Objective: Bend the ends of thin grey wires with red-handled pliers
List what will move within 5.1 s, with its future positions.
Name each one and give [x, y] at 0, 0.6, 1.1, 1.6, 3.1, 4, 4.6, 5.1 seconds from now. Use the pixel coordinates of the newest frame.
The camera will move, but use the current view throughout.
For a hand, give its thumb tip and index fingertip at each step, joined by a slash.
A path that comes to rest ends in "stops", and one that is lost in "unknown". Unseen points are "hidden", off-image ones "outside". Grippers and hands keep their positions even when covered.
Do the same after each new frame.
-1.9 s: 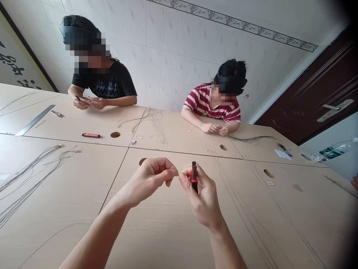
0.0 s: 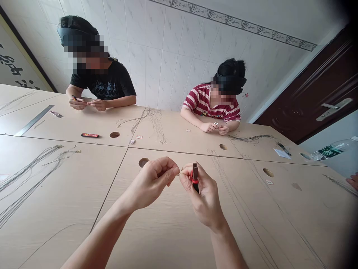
red-handled pliers: [195, 180] [197, 175] [195, 177] [193, 177] [193, 178] [194, 182] [199, 176] [198, 161]
thin grey wire: [84, 225] [84, 224] [84, 225] [85, 225] [84, 225] [83, 227] [81, 231] [65, 245]
left hand: [178, 168]/[174, 178] [166, 170]/[172, 179] [175, 169]/[174, 178] [175, 170]/[172, 179] [174, 169]/[176, 175] [178, 170]/[174, 181] [169, 156]/[182, 159] [168, 214]/[164, 244]
right hand: [183, 176]/[184, 183] [185, 172]/[186, 178] [182, 174]/[184, 180] [181, 174]/[181, 179] [182, 174]/[184, 182] [182, 178]/[185, 186] [184, 174]/[188, 182] [190, 158]/[190, 165]

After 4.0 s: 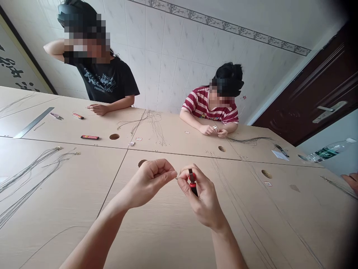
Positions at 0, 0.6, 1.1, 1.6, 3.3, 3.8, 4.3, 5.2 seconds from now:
red-handled pliers: [192, 183] [197, 177] [197, 163] [198, 166] [259, 149] [215, 164] [184, 162] [186, 186]
thin grey wire: [84, 227] [82, 231] [67, 244] [148, 169] [141, 193] outside [110, 260] [121, 224]
left hand: [177, 171]/[173, 182] [168, 157]/[181, 160] [167, 214]/[163, 244] [104, 141]/[92, 146] unknown
right hand: [181, 179]/[184, 187] [183, 175]/[186, 183] [189, 159]/[189, 166] [195, 162]/[192, 169] [256, 143]/[259, 147] [208, 165]/[209, 169] [177, 162]/[178, 168] [181, 194]/[181, 197]

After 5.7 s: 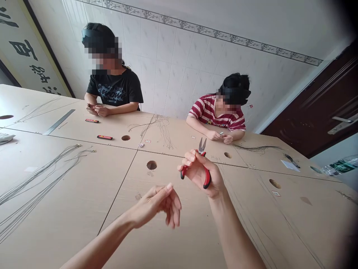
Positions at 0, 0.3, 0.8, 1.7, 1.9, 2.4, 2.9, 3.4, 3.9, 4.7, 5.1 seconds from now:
red-handled pliers: [199, 157] [187, 164] [186, 173] [196, 175] [196, 175] [193, 176] [192, 176] [191, 177] [194, 176] [193, 164] [189, 168]
thin grey wire: [177, 183] [180, 188] [158, 168] [182, 168] [182, 167] [180, 168] [179, 168] [179, 169] [176, 166] [176, 169] [175, 169]
left hand: [175, 184]/[179, 213] [182, 202]/[177, 255] [128, 139]/[146, 134] [178, 163]/[179, 172] [177, 168]/[178, 173] [176, 166]/[175, 174] [176, 168]/[174, 175] [175, 167]/[174, 174] [172, 165]/[171, 172] stops
right hand: [194, 154]/[197, 159] [185, 160]/[187, 161] [177, 171]/[177, 177] [186, 168]/[185, 173] [185, 169]/[185, 172] [184, 169]/[184, 171] [185, 170]/[183, 172] [183, 170]/[182, 172] [184, 169]/[183, 166] [182, 163]/[180, 170] [181, 164]/[178, 174]

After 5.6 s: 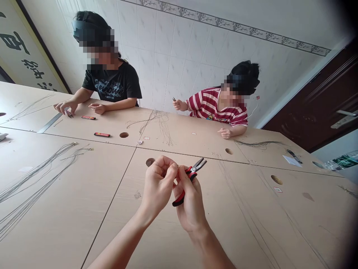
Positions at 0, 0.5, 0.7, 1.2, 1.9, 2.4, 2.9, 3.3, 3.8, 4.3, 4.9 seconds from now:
red-handled pliers: [190, 174] [198, 176] [199, 172] [192, 173] [180, 174] [180, 172] [180, 172] [184, 171] [182, 175] [180, 177] [191, 176]
thin grey wire: [178, 167] [183, 169] [183, 169] [172, 162] [173, 161] [174, 162] [175, 163] [178, 165] [177, 169] [174, 170] [175, 178]
left hand: [175, 164]/[174, 173] [177, 170]/[176, 177] [178, 170]/[176, 177] [168, 163]/[168, 169] [170, 165]/[168, 170] [172, 167]/[170, 172] [172, 167]/[172, 172] [175, 168]/[175, 177] [176, 172]/[161, 184] [170, 173]/[160, 188] [167, 179]/[170, 190]
right hand: [181, 165]/[177, 176] [188, 168]/[186, 177] [188, 164]/[187, 172] [186, 172]/[183, 167] [178, 190]/[174, 170] [179, 188]/[174, 174] [179, 187]/[179, 183] [182, 185]/[181, 180] [182, 188]/[181, 184] [180, 190]/[179, 185] [181, 181]/[182, 183]

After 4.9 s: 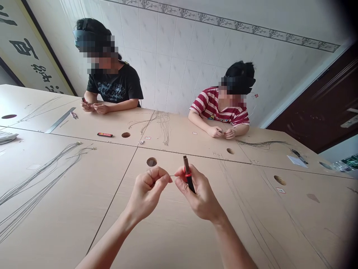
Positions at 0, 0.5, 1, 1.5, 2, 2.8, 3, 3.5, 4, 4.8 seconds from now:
red-handled pliers: [188, 173] [189, 177] [188, 178] [191, 180] [191, 182] [187, 176] [188, 175] [191, 177] [191, 178] [192, 185]
left hand: [164, 176]/[167, 187] [165, 176]/[169, 187] [166, 177]/[169, 188] [170, 178]/[171, 190] [165, 179]/[171, 183] [171, 179]/[169, 186] [169, 175]/[168, 182] [169, 175]/[173, 182] [171, 178]/[170, 187] [171, 179]/[169, 189]
right hand: [177, 178]/[179, 180] [177, 180]/[176, 179] [177, 179]/[181, 185] [179, 177]/[182, 185] [179, 178]/[182, 187] [177, 176]/[179, 187] [177, 177]/[176, 182] [178, 177]/[182, 187] [178, 177]/[183, 188] [179, 179]/[182, 185]

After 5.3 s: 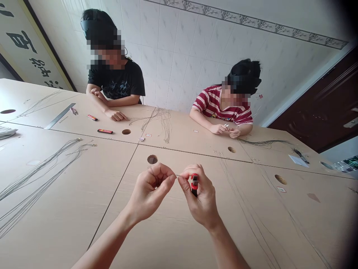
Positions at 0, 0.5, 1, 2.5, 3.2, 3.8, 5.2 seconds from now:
red-handled pliers: [194, 185] [194, 185] [194, 184] [186, 183] [187, 185] [189, 184] [185, 182]
left hand: [173, 176]/[171, 185] [172, 176]/[171, 185] [174, 175]/[174, 181] [175, 172]/[174, 177] [173, 172]/[168, 179] [174, 179]/[172, 183] [169, 174]/[168, 180]
right hand: [182, 178]/[183, 183] [181, 178]/[183, 185] [181, 178]/[183, 185] [177, 178]/[180, 184] [177, 178]/[179, 184] [176, 184]/[182, 193] [175, 182]/[175, 183]

